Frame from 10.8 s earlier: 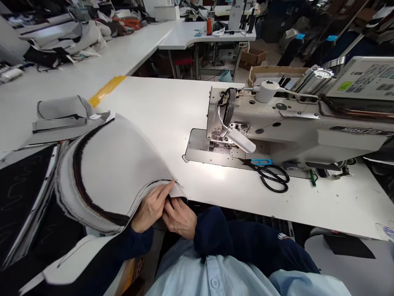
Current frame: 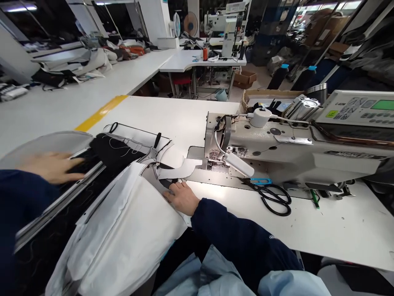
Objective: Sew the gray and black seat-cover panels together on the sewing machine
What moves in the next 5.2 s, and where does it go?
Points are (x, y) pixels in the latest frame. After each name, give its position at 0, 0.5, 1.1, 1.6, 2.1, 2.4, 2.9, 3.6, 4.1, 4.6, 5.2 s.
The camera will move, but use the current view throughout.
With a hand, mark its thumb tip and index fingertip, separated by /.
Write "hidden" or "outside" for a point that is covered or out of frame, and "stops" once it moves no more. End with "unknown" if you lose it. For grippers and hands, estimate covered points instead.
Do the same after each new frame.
gray and black seat cover: (95, 201) (112, 188) (131, 162) (137, 162) (139, 161) (137, 161) (146, 160) stops
right hand: (167, 198)/(163, 193) (183, 195)/(182, 193) (188, 185)/(183, 180) (190, 185)/(187, 183) (189, 184)/(188, 184) (194, 181)/(193, 182) (207, 179)/(203, 180) (205, 182)/(205, 186) (206, 180)/(205, 183) (208, 176)/(207, 181) (206, 180)/(204, 179)

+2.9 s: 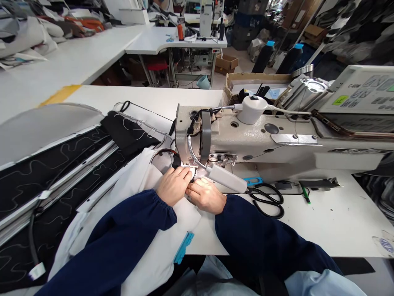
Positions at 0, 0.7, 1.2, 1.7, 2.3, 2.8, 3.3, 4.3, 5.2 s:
gray and black seat cover: (98, 181) (104, 179) (103, 176) (102, 178) (103, 179) (99, 178) (103, 177) (99, 177) (86, 177)
left hand: (186, 180)/(188, 178) (181, 178)/(190, 178) (185, 178)/(192, 177) (185, 170)/(190, 173) (184, 172)/(192, 172) (185, 175)/(192, 177) (183, 165)/(185, 168) (191, 175)/(192, 180) (191, 174)/(189, 177)
right hand: (189, 192)/(186, 192) (188, 194)/(189, 197) (189, 191)/(189, 193) (191, 186)/(191, 190) (190, 191)/(187, 188) (191, 186)/(189, 188) (193, 189)/(189, 188) (177, 203)/(179, 193) (179, 199)/(175, 191)

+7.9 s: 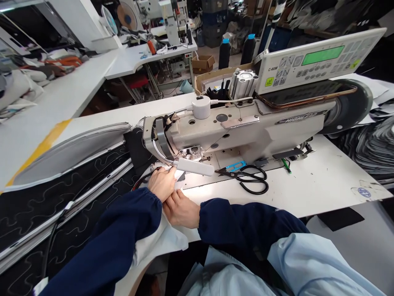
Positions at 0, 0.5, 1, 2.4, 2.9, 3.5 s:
gray and black seat cover: (92, 197) (92, 197) (104, 186) (102, 198) (100, 195) (99, 198)
left hand: (173, 178)/(174, 176) (172, 172)/(174, 173) (168, 173)/(172, 175) (178, 180)/(179, 183) (178, 178)/(181, 180) (183, 177)/(182, 184)
right hand: (166, 207)/(164, 202) (167, 207)/(166, 199) (177, 192)/(175, 190) (186, 193)/(187, 195) (184, 190)/(182, 187) (178, 199)/(177, 193)

